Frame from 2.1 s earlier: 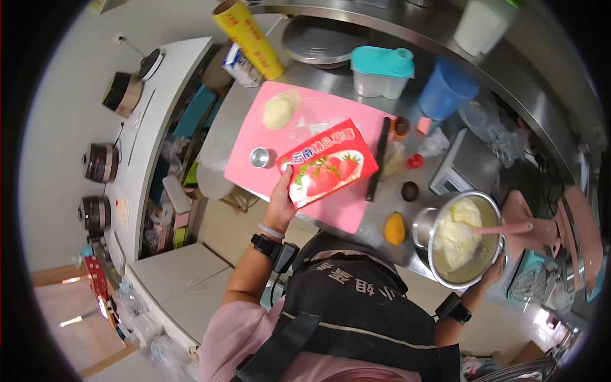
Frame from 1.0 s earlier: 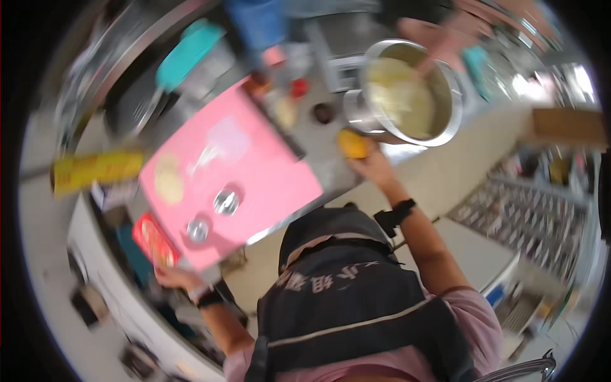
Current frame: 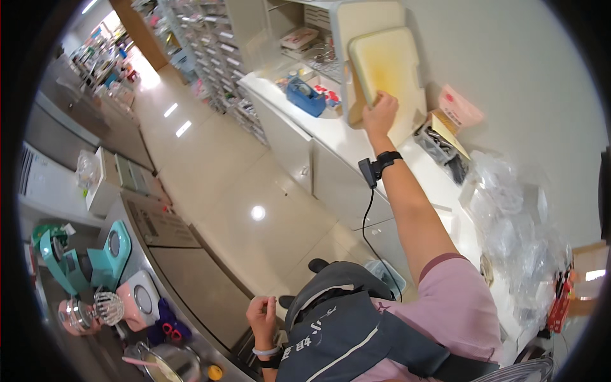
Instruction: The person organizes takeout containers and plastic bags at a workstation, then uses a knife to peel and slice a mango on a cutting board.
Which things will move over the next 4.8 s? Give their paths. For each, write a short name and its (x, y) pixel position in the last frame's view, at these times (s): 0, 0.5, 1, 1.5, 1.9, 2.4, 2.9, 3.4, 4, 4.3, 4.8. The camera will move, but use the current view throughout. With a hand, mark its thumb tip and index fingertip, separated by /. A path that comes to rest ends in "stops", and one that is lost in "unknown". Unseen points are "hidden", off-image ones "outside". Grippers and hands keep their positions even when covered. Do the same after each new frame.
yellow-stained white cutting board: (386, 73) (390, 82) (368, 164) (380, 179) (391, 172) (388, 165) stops
rectangular white paper tray: hidden hidden (450, 220) (461, 251) (468, 250) stops
stack of white paper trays: hidden hidden (480, 204) (480, 204) (480, 202) (466, 193) (441, 198) (445, 199) (486, 205) (466, 196) (466, 196)
square white paper tray: hidden hidden hidden hidden hidden hidden hidden (432, 200) (466, 195) (473, 216) (463, 218)
left hand: (270, 298)/(270, 302) (273, 287)/(271, 285) (346, 183)/(344, 173) (343, 200)/(346, 194) (353, 175)/(355, 176) (433, 210)/(427, 178) (453, 225)/(446, 192) (440, 230)/(436, 206) (462, 191)/(450, 186) (455, 190)/(460, 203) (443, 196)/(447, 199)
right hand: (368, 103)/(377, 91) (394, 126)/(403, 111) (423, 208)/(434, 201) (472, 264)/(481, 264) (469, 214)/(472, 210) (473, 201)/(474, 202) (461, 209)/(457, 205) (455, 219)/(456, 216) (494, 232)/(498, 224) (463, 247)/(465, 233) (453, 233)/(460, 227)

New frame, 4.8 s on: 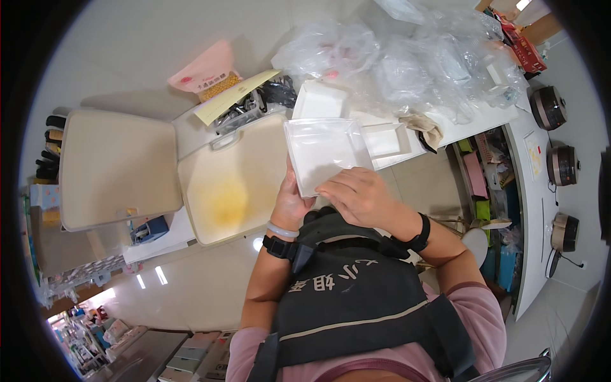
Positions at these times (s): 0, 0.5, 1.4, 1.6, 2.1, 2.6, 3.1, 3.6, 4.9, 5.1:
square white paper tray: (327, 156) (267, 179) (407, 231) (443, 282) (456, 350) (445, 358) (488, 299) (460, 156) (455, 133) (455, 133)
square white paper tray: hidden hidden hidden hidden hidden (437, 363) (472, 331) (497, 184) (471, 124) (475, 123)
left hand: (284, 169)/(300, 147) (277, 189)/(271, 156) (365, 207)/(367, 180) (416, 246)/(424, 225) (461, 319)/(456, 315) (442, 342)/(445, 338) (474, 284)/(477, 277) (436, 161)/(429, 154) (448, 153)/(448, 165) (420, 127)/(416, 128)
right hand: (329, 197)/(326, 188) (309, 183)/(296, 181) (417, 225)/(423, 229) (444, 275)/(445, 280) (449, 344)/(445, 346) (424, 372)/(419, 371) (465, 340)/(465, 337) (508, 185)/(506, 181) (460, 112)/(461, 102) (458, 92)/(444, 90)

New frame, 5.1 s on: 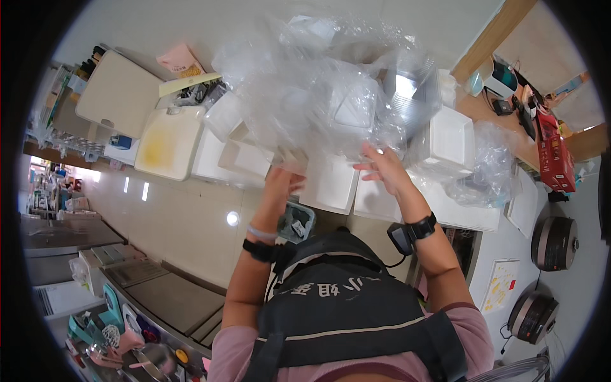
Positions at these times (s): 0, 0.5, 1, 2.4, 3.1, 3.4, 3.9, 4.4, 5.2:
large plastic bag of clear lids: (353, 105) (337, 100) (351, 102) (376, 78) (442, 33) (449, 41) (429, 35) (429, 44) (430, 44)
left hand: (291, 163)/(299, 165) (298, 119)/(305, 117) (283, 123)/(280, 114) (299, 133)/(296, 123) (331, 158)/(329, 147) (350, 162)/(344, 150) (368, 163)/(363, 152) (418, 114)/(383, 83) (279, 122)/(258, 116)
right hand: (364, 145)/(371, 142) (347, 107)/(342, 111) (365, 115)/(363, 119) (435, 35)/(450, 45) outside/(486, 2) (447, 21)/(472, 15) (428, 22)/(465, 12) (443, 40)/(494, 8) (309, 167)/(327, 123)

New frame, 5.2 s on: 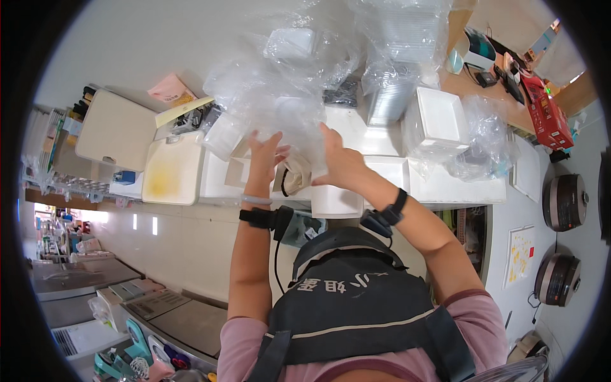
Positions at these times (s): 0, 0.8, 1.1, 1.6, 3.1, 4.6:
large plastic bag of clear lids: (406, 33) (371, 41) (365, 38) (376, 29) (379, 21) (397, 36)
plastic bag of small clear containers: (291, 119) (321, 122) stops
left hand: (278, 132)/(257, 130) (324, 79)/(262, 59) (359, 53)/(323, 16) (374, 11)/outside outside (378, 2)/(393, 13)
right hand: (313, 171)/(323, 126) (368, 79)/(424, 61) (381, 55)/(408, 18) (402, 41)/(412, 30) (415, 49)/(407, 56) (430, 17)/(411, 20)

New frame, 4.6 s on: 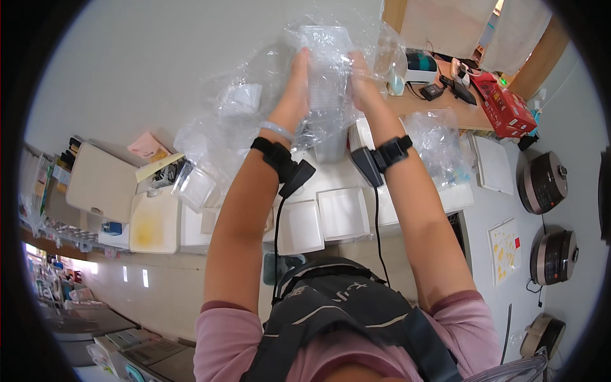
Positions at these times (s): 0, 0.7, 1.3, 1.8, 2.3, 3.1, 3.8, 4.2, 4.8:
square white paper tray: (344, 213) (344, 213) (344, 213) (344, 213) (344, 213) (351, 213) (334, 209) stops
large plastic bag of clear lids: (327, 76) (310, 111) stops
plastic bag of small clear containers: (250, 175) (250, 175) (243, 164) (247, 163) (253, 168) stops
white work glove: (260, 220) (260, 220) (260, 220) (260, 220) (260, 220) (260, 220) (250, 211) (272, 207) (405, 201)
left hand: (301, 50)/(320, 56) (214, 122)/(213, 103) (256, 170)/(224, 165) (258, 177)/(237, 168) (250, 203)/(232, 191) (276, 228)/(272, 231) (248, 227)/(244, 217) (278, 238)/(269, 226) (234, 242)/(228, 236)
right hand: (350, 51)/(337, 59) (364, 97)/(377, 83) (266, 189)/(270, 158) (251, 142)/(261, 125) (300, 190)/(301, 179) (369, 216)/(374, 201) (357, 211)/(360, 197) (314, 241)/(312, 226) (411, 208)/(413, 209)

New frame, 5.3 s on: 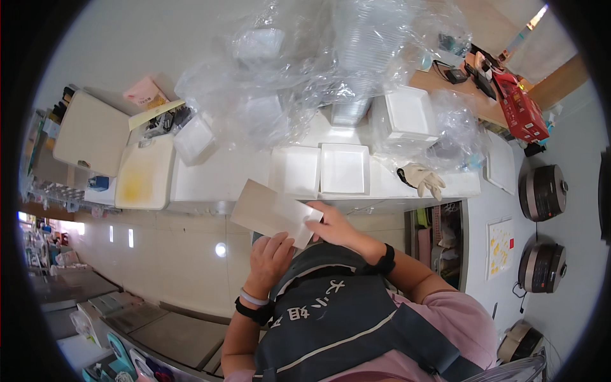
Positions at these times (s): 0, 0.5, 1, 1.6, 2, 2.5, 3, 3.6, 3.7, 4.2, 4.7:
rectangular white paper tray: (277, 213) (259, 233) (206, 260) (189, 262) (194, 233) (226, 205) hidden hidden hidden hidden hidden
white cabinet door: (232, 213) (232, 213) (232, 213) (253, 209) (263, 244) (262, 253) (241, 240) (185, 218) (185, 218) hidden hidden
left hand: (290, 248)/(293, 239) (251, 252)/(235, 238) (198, 268)/(197, 267) (192, 276)/(192, 275) (189, 247)/(188, 244) (226, 206)/(226, 208) (223, 217)/(221, 208) (190, 302)/(190, 301) (193, 307)/(193, 306) (209, 329)/(210, 329) (214, 380)/(215, 381)
right hand: (305, 224)/(301, 214) (291, 230)/(289, 229) (215, 247)/(223, 246) (221, 215)/(227, 210) (252, 277)/(254, 278) (262, 290)/(264, 291) (246, 274)/(250, 276) (218, 241)/(224, 245) (213, 239)/(219, 242) (190, 236)/(196, 234) (166, 316)/(167, 315)

